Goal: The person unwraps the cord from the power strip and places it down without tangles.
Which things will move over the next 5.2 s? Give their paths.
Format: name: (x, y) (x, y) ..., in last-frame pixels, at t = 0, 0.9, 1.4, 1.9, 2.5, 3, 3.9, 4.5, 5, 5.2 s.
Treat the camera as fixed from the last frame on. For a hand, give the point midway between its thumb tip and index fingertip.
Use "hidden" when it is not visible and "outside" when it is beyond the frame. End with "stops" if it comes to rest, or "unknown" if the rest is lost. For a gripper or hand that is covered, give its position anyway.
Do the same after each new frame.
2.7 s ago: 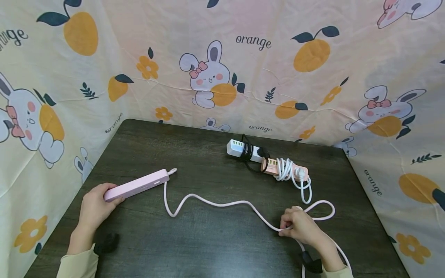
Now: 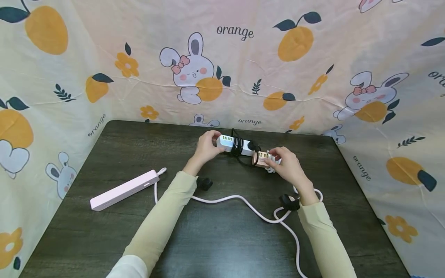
white power strip with black cord: (237, 145) (237, 146) (238, 146) (233, 147) (230, 139) (228, 143) (221, 165) (224, 165) (227, 162) (226, 160)
left hand: (223, 141) (224, 140) (226, 142) (222, 146) (218, 139) (215, 143) (205, 168) (210, 169) (212, 165) (212, 163)
right hand: (267, 158) (255, 142) (251, 141) (246, 141) (249, 134) (250, 135) (242, 161) (246, 160) (247, 158) (246, 156)

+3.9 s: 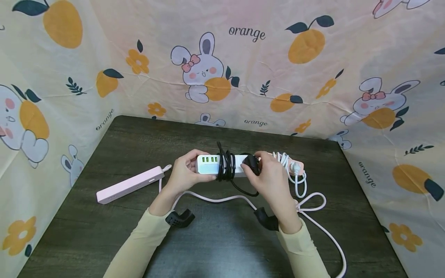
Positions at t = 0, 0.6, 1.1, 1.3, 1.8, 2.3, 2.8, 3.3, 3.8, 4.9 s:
white power strip with black cord: (227, 165) (230, 165) (233, 162) (233, 161) (231, 158) (232, 160) (232, 159) (231, 157) (233, 157) (231, 152)
left hand: (211, 167) (216, 168) (219, 165) (218, 163) (216, 160) (218, 162) (218, 162) (218, 161) (220, 161) (219, 157)
right hand: (249, 162) (252, 162) (253, 160) (253, 158) (249, 159) (252, 158) (249, 160) (251, 156) (250, 156) (248, 148)

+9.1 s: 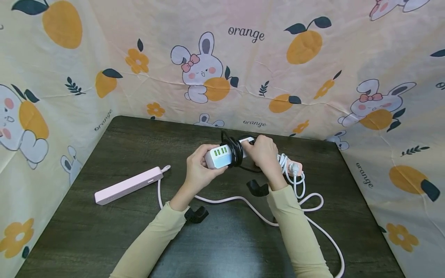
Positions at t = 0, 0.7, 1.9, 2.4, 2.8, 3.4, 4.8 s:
white power strip with black cord: (234, 152) (234, 151) (230, 148) (222, 141) (219, 144) (213, 143) (205, 131)
left hand: (222, 158) (222, 156) (216, 153) (206, 147) (203, 148) (198, 147) (189, 137)
right hand: (250, 147) (252, 144) (248, 142) (252, 155) (264, 145) (306, 140) (290, 206)

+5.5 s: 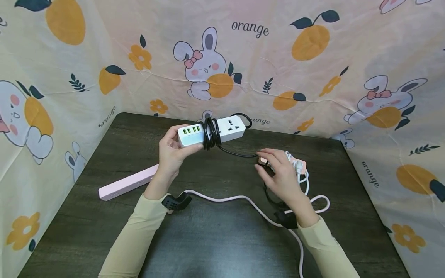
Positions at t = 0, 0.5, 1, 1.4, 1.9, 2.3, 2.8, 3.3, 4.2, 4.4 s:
white power strip with black cord: (211, 132) (215, 134) (218, 138) (214, 137) (214, 135) (217, 143) (212, 138) stops
right hand: (258, 160) (228, 152) (256, 131) (265, 143) (260, 152) (289, 124) (304, 133) (269, 170) (257, 198) (239, 182)

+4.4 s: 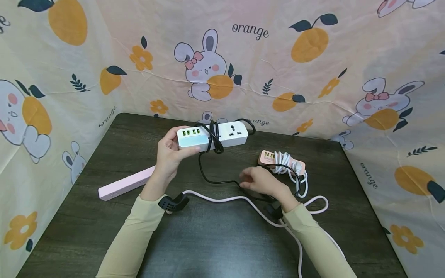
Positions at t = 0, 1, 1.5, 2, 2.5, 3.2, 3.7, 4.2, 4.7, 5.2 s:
white power strip with black cord: (213, 136) (215, 140) (208, 138) (201, 132) (206, 135) (212, 137) (209, 137) (208, 137) (204, 131) (206, 136)
left hand: (194, 139) (194, 143) (187, 141) (181, 138) (186, 139) (192, 140) (188, 140) (188, 140) (183, 132) (185, 138)
right hand: (238, 182) (230, 143) (259, 136) (253, 171) (246, 184) (214, 166) (232, 153) (253, 147) (260, 143) (271, 141)

